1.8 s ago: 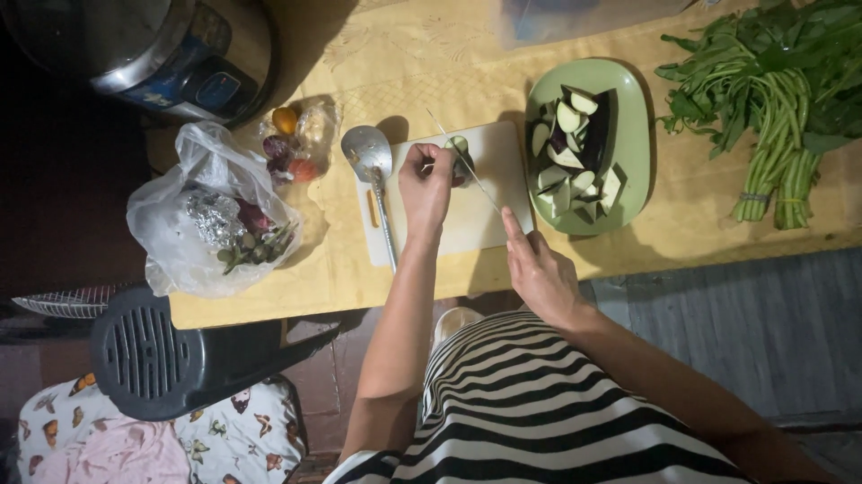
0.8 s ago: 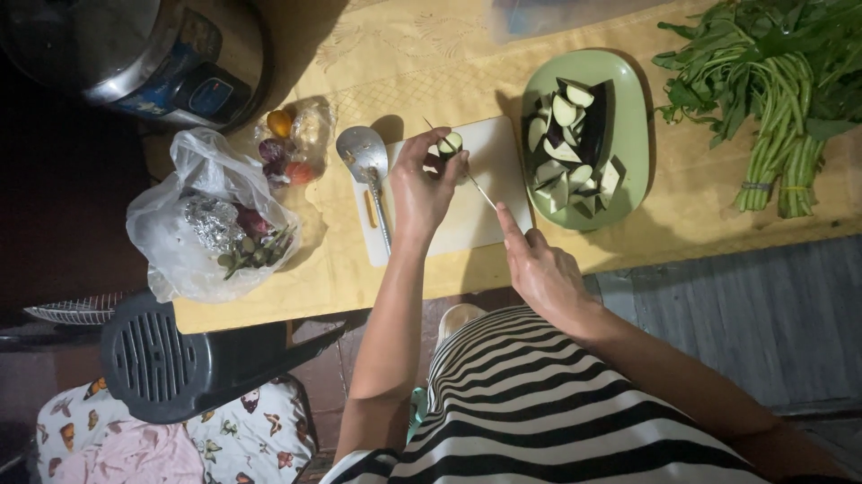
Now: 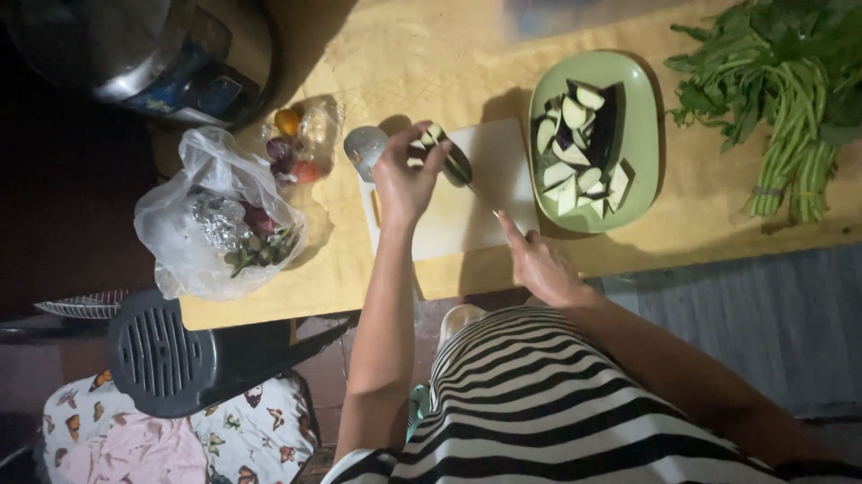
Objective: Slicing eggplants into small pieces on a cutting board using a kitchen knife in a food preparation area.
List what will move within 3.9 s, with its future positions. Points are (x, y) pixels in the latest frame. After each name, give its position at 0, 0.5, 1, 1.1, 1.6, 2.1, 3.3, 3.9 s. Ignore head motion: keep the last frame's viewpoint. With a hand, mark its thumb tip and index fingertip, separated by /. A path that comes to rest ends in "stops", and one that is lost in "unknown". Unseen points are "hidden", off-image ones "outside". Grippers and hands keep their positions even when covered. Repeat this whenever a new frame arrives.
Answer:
kitchen knife with blue handle: (482, 200) (516, 233) (532, 233) (527, 234) (533, 239) (569, 237) (513, 206) (530, 243)
long eggplant section: (447, 156) (474, 186) (477, 167) (477, 167) (477, 167) (477, 167) (479, 177) (450, 173)
eggplant half: hidden (463, 206) (460, 203) (460, 203) (452, 199) hidden (425, 237) (425, 237)
left hand: (446, 148)/(424, 133) (429, 173)/(419, 165) (429, 198)/(410, 171) (448, 208)/(427, 186) (489, 223)/(440, 199) (470, 217)/(429, 172) (446, 178)/(457, 173) (519, 167)/(517, 170)
right hand: (517, 252)/(501, 219) (558, 274)/(534, 241) (570, 274)/(548, 240) (565, 278)/(546, 245) (573, 284)/(553, 251) (599, 294)/(590, 253) (540, 259)/(524, 223) (569, 305)/(554, 265)

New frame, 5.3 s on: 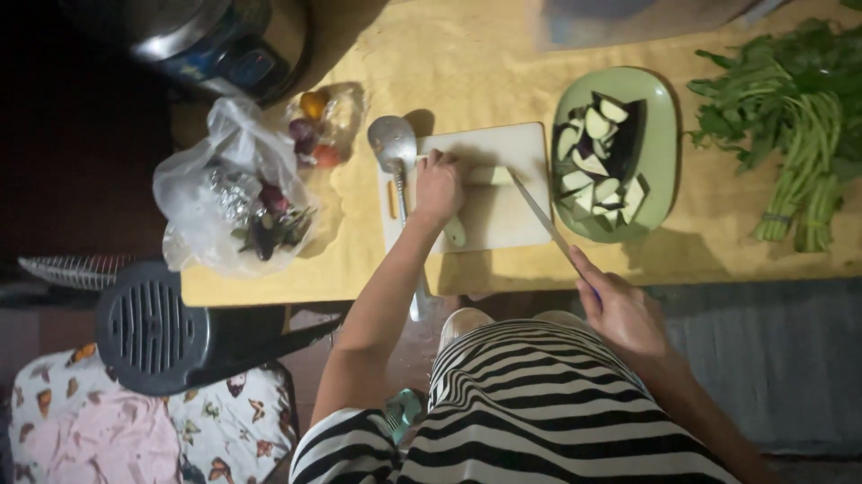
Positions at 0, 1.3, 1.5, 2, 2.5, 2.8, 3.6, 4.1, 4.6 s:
kitchen knife with blue handle: (547, 225) (516, 213) (516, 212) (520, 219) (498, 208) (507, 223) (505, 201) (484, 203) (494, 221)
eggplant half: (451, 226) (451, 226) (451, 226) (451, 226) (451, 226) (451, 226) (448, 205) stops
left hand: (454, 182)/(460, 174) (453, 192)/(447, 170) (453, 185)/(446, 173) (452, 187)/(448, 177) (444, 179)/(447, 180) (441, 179)/(448, 175) (467, 250)/(437, 220) (475, 253)/(449, 223) (472, 248)/(448, 221)
right hand: (580, 288)/(568, 252) (552, 267)/(534, 235) (547, 261)/(530, 229) (552, 275)/(536, 241) (523, 252)/(507, 221) (535, 269)/(520, 236) (535, 253)/(521, 219) (512, 260)/(499, 221) (524, 274)/(511, 239)

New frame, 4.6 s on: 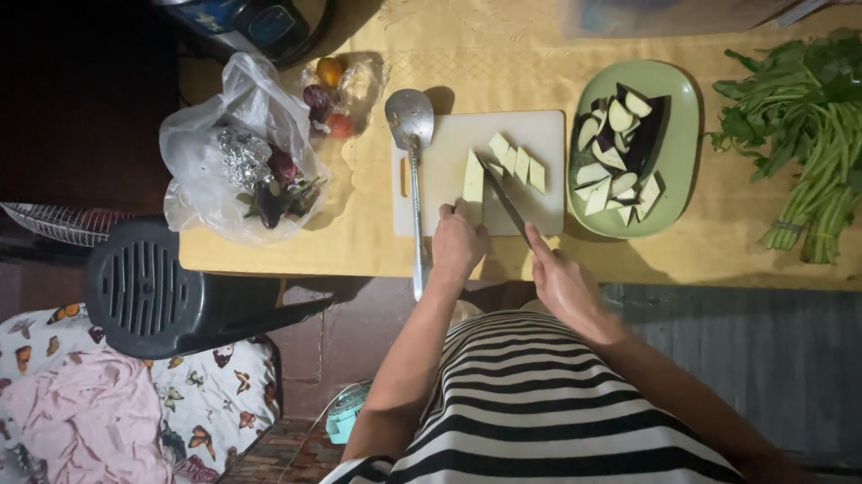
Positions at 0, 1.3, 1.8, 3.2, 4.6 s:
kitchen knife with blue handle: (509, 207) (498, 204) (504, 218) (522, 239) (595, 225)
eggplant half: (473, 188) (473, 183) (466, 178) (456, 193) (255, 184)
left hand: (482, 233)/(460, 204) (482, 216)/(460, 191) (478, 206)/(453, 170) (451, 211)/(443, 190) (415, 173)/(380, 144)
right hand: (535, 262)/(525, 227) (522, 268)/(511, 229) (525, 270)/(515, 235) (548, 293)/(540, 254) (596, 279)/(607, 240)

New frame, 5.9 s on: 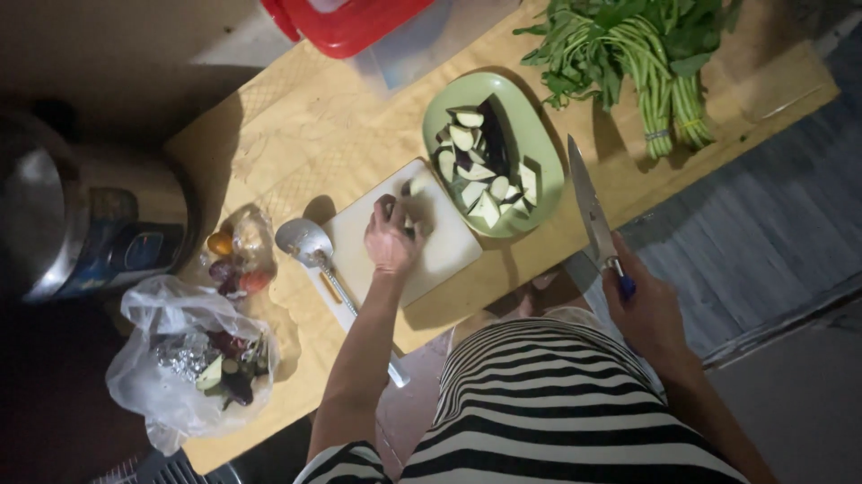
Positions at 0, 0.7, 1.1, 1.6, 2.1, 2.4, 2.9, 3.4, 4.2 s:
kitchen knife with blue handle: (594, 219) (618, 206) (636, 209) (655, 207) (635, 209) (659, 217) (653, 215) (670, 225) (583, 221)
handful of chopped eggplant pieces: (400, 211) (377, 193) (473, 153) stops
dark purple eggplant section: (494, 138) (494, 138) (494, 138) (494, 138) (494, 138) (494, 138) (494, 138) (488, 114) (442, 153)
left hand: (418, 225)/(406, 208) (391, 181)/(386, 176) (490, 154)/(470, 131) (416, 229)/(393, 211) (456, 196)/(441, 180) (404, 178)/(405, 160) (430, 144)/(430, 145) (506, 121)/(463, 114) (457, 166)/(432, 146)
right hand: (607, 277)/(608, 234) (629, 266)/(635, 225) (645, 270)/(652, 228) (660, 270)/(671, 230) (645, 268)/(651, 227) (665, 278)/(676, 237) (662, 279)/(675, 237) (674, 286)/(686, 248) (606, 275)/(608, 244)

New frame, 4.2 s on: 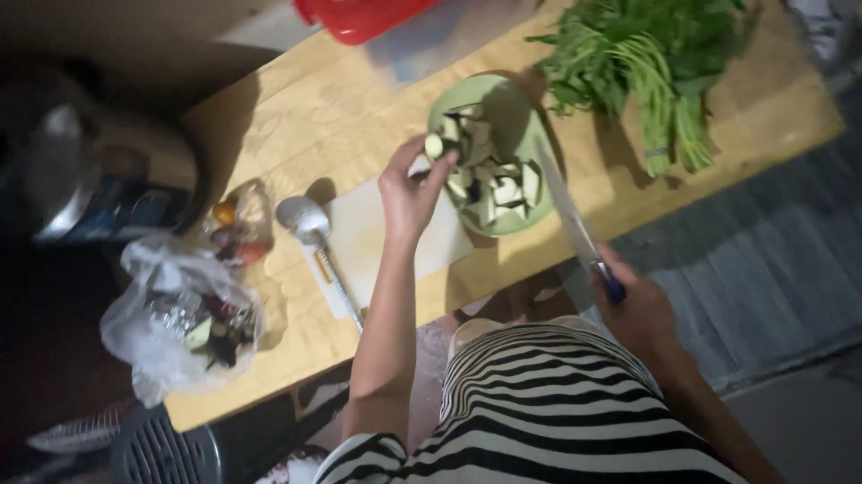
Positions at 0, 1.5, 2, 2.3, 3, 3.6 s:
kitchen knife with blue handle: (574, 225) (400, 235) (396, 231) (397, 231) (403, 229) (407, 242)
dark purple eggplant section: (442, 142) (388, 230) (401, 227) (400, 226) (401, 226) (416, 230)
left hand: (455, 156)/(434, 135) (380, 226)/(382, 230) (397, 231)/(393, 233) (395, 231)/(392, 233) (394, 231)/(392, 233) (424, 238)/(416, 216)
right hand: (590, 279)/(596, 249) (444, 283)/(430, 253) (449, 279)/(423, 253) (450, 278)/(423, 252) (455, 278)/(430, 251) (459, 293)/(434, 269)

